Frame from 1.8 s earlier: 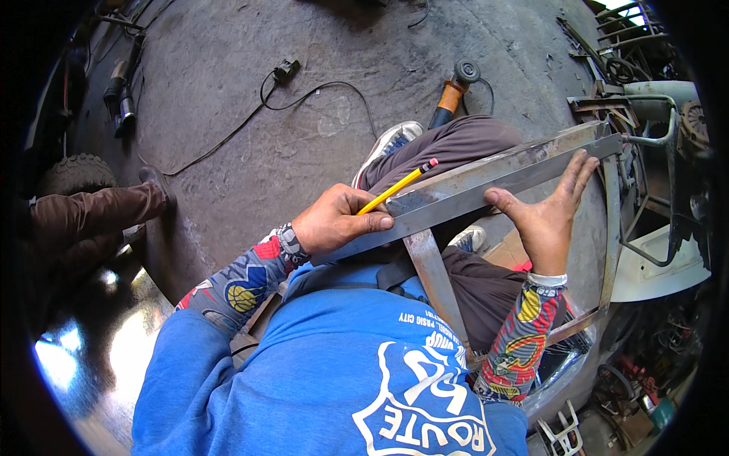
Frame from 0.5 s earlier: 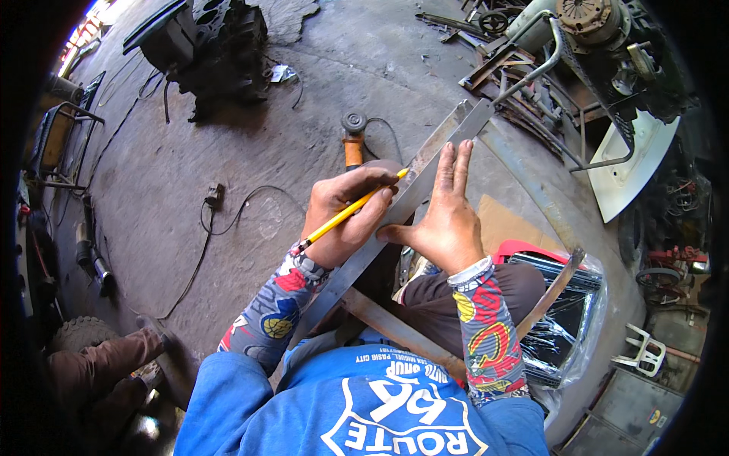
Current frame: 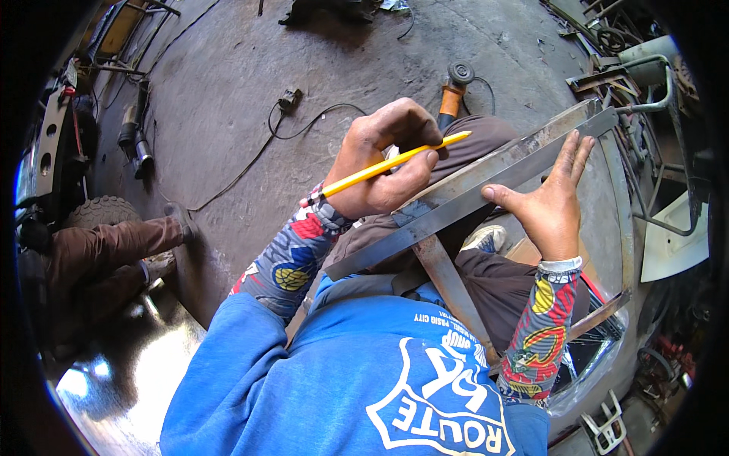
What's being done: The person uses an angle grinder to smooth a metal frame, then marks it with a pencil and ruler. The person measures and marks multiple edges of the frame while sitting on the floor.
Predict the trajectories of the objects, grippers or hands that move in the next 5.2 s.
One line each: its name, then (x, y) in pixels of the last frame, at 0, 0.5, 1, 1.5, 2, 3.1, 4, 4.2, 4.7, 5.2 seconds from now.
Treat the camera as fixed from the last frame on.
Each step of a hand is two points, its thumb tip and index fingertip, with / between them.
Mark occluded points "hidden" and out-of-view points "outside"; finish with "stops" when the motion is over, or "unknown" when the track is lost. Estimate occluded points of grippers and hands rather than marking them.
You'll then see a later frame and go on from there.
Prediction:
yellow pencil: (385, 166) (476, 124) (569, 95) (487, 147) (560, 103) (396, 195) (347, 233) (358, 219) (473, 124) (530, 83)
steel ruler: (478, 195) (477, 194) (488, 187) (493, 185) (492, 190) (478, 193) (476, 194) (476, 192) (483, 186) (484, 184)
rusty welded metal frame: (490, 169) (499, 160) (504, 156) (525, 146) (499, 163) (491, 163) (491, 163) (492, 161) (513, 147) (499, 155)
left hand: (430, 158)/(429, 142) (517, 126)/(522, 114) (590, 108)/(588, 100) (518, 163)/(505, 154) (583, 115)/(582, 106) (430, 205)/(428, 196) (381, 233)/(387, 221) (389, 229)/(393, 221) (489, 167)/(493, 156) (554, 116)/(555, 105)

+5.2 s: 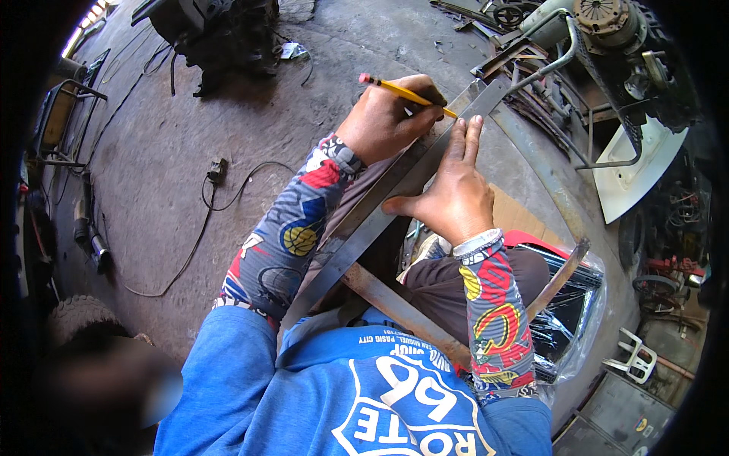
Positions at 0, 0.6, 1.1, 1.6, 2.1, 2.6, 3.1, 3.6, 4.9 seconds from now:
yellow pencil: (408, 95) (460, 66) (369, 151) (247, 264) (311, 191) (400, 123) (455, 77) (298, 214) (234, 235)
steel ruler: (393, 203) (391, 203) (393, 205) (388, 213) (387, 213) (390, 206) (388, 202) (387, 210) (292, 107)
rusty welded metal frame: (399, 171) (400, 169) (410, 157) (389, 184) (390, 183) (383, 191) (396, 171) stops
left hand: (438, 116)/(438, 105) (478, 81)/(477, 72) (403, 166)/(392, 158) (283, 274)/(281, 268) (343, 223)/(342, 216) (434, 128)/(431, 118) (477, 86)/(474, 77) (343, 225)/(341, 216) (288, 212)/(274, 207)
right hand: (394, 205)/(472, 122) (393, 205)/(469, 119) (398, 203)/(472, 118) (400, 199)/(472, 116) (398, 199)/(472, 117) (397, 202)/(469, 119) (391, 205)/(468, 119) (396, 200)/(470, 115) (537, 219)/(580, 201)

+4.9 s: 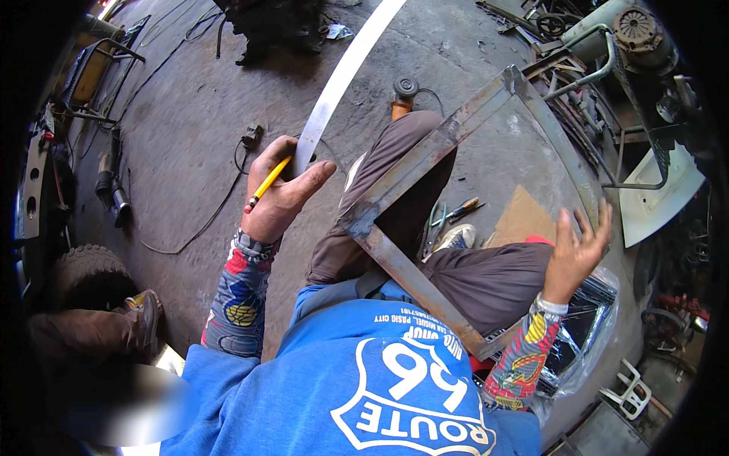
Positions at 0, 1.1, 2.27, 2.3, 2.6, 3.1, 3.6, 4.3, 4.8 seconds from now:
yellow pencil: (269, 182) (315, 166) (269, 177) (265, 178) (271, 165) (261, 176) (301, 194) (311, 213) (347, 243)
steel ruler: (344, 71) (359, 77) (337, 14) (335, 8) (336, 2) (324, 18) (423, 53) (407, 111) (469, 176)
rusty welded metal frame: (433, 146) (429, 153) hidden hidden (657, 251) (493, 152) (450, 144) (467, 166) (465, 161)
left hand: (327, 166)/(312, 163) (344, 147)/(338, 159) (309, 146)/(303, 159) (305, 146)/(300, 159) (305, 139)/(306, 155) (296, 151)/(296, 160) (346, 186)/(332, 186) (351, 217)/(335, 194) (363, 240)/(374, 219)
right hand: (563, 212)/(605, 202) (571, 245)/(562, 232) unknown

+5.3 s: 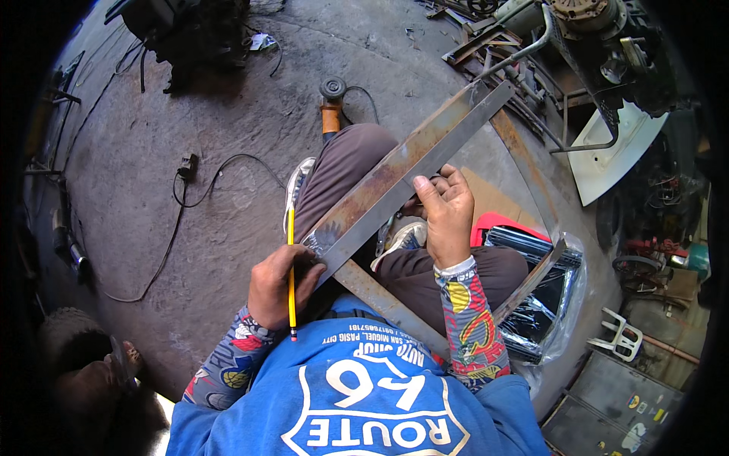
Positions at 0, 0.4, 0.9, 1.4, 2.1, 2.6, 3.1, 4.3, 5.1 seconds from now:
yellow pencil: (292, 274) (284, 276) (297, 283) (295, 294) (287, 292) (288, 291) (284, 286) (272, 286) (290, 286)
steel ruler: (410, 182) (412, 175) (400, 196) (388, 214) (385, 207) (384, 205) (383, 198) (391, 185) (378, 211)
rusty welded metal frame: (399, 162) (389, 164) (391, 173) (392, 176) (389, 174) (388, 174) (387, 171) (393, 158) (388, 172)
left hand: (320, 270)/(308, 254) (315, 274)/(299, 261) (323, 285)/(312, 265) (323, 283)/(321, 269) (314, 276)/(308, 261) (313, 274)/(310, 262) (310, 272)/(305, 259) (299, 272)/(296, 260) (314, 272)/(310, 259)
right hand: (419, 176)/(430, 165) (451, 151)/(496, 130) (479, 106)/(502, 87) (472, 109)/(491, 93) (475, 109)/(501, 93) (475, 109)/(501, 93) (470, 114)/(501, 95) (476, 109)/(493, 96) (455, 134)/(502, 96)

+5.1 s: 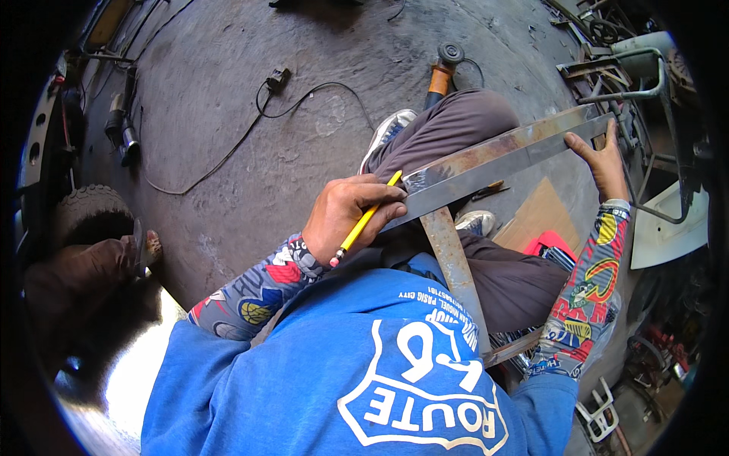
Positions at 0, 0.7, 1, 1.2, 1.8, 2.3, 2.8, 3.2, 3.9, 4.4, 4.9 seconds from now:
yellow pencil: (367, 218) (362, 216) (359, 215) (358, 215) (357, 217) (365, 211) (368, 212) (354, 171) (385, 218) (380, 217) (379, 216)
left hand: (399, 212)/(398, 198) (397, 213)/(397, 198) (395, 213)/(393, 199) (395, 213)/(393, 199) (391, 213)/(390, 202) (401, 208)/(400, 193) (402, 206)/(401, 191) (392, 158)/(399, 139) (410, 220)/(404, 189) stops
right hand: (566, 138)/(612, 124) (559, 147)/(609, 124) (555, 146)/(609, 126) (555, 146)/(609, 124) (549, 144)/(608, 126) (556, 138)/(606, 122) (548, 143)/(604, 121) (546, 142)/(602, 122) unknown

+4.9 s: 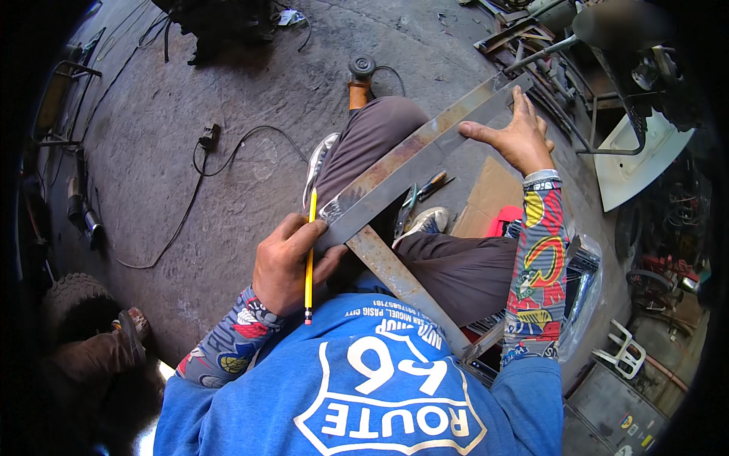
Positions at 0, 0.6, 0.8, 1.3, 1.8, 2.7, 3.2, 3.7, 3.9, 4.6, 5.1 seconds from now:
yellow pencil: (310, 255) (313, 255) (310, 255) (319, 173) (487, 75) (447, 84) (376, 150) (249, 226) (292, 204) (425, 79) (479, 52)
rusty welded metal frame: (410, 147) (404, 149) (405, 150) (412, 146) (405, 152) (401, 151) (427, 129) (407, 150) (412, 143) (408, 143) (405, 142)
left hand: (338, 251)/(326, 225) (340, 252)/(326, 226) (343, 258)/(326, 227) (349, 153)/(361, 133) (500, 82)/(496, 74) (462, 106)/(455, 100) (403, 164)/(396, 153) (283, 224)/(286, 219) (326, 203)/(327, 202) (428, 126)/(416, 118) (493, 65)/(491, 59)

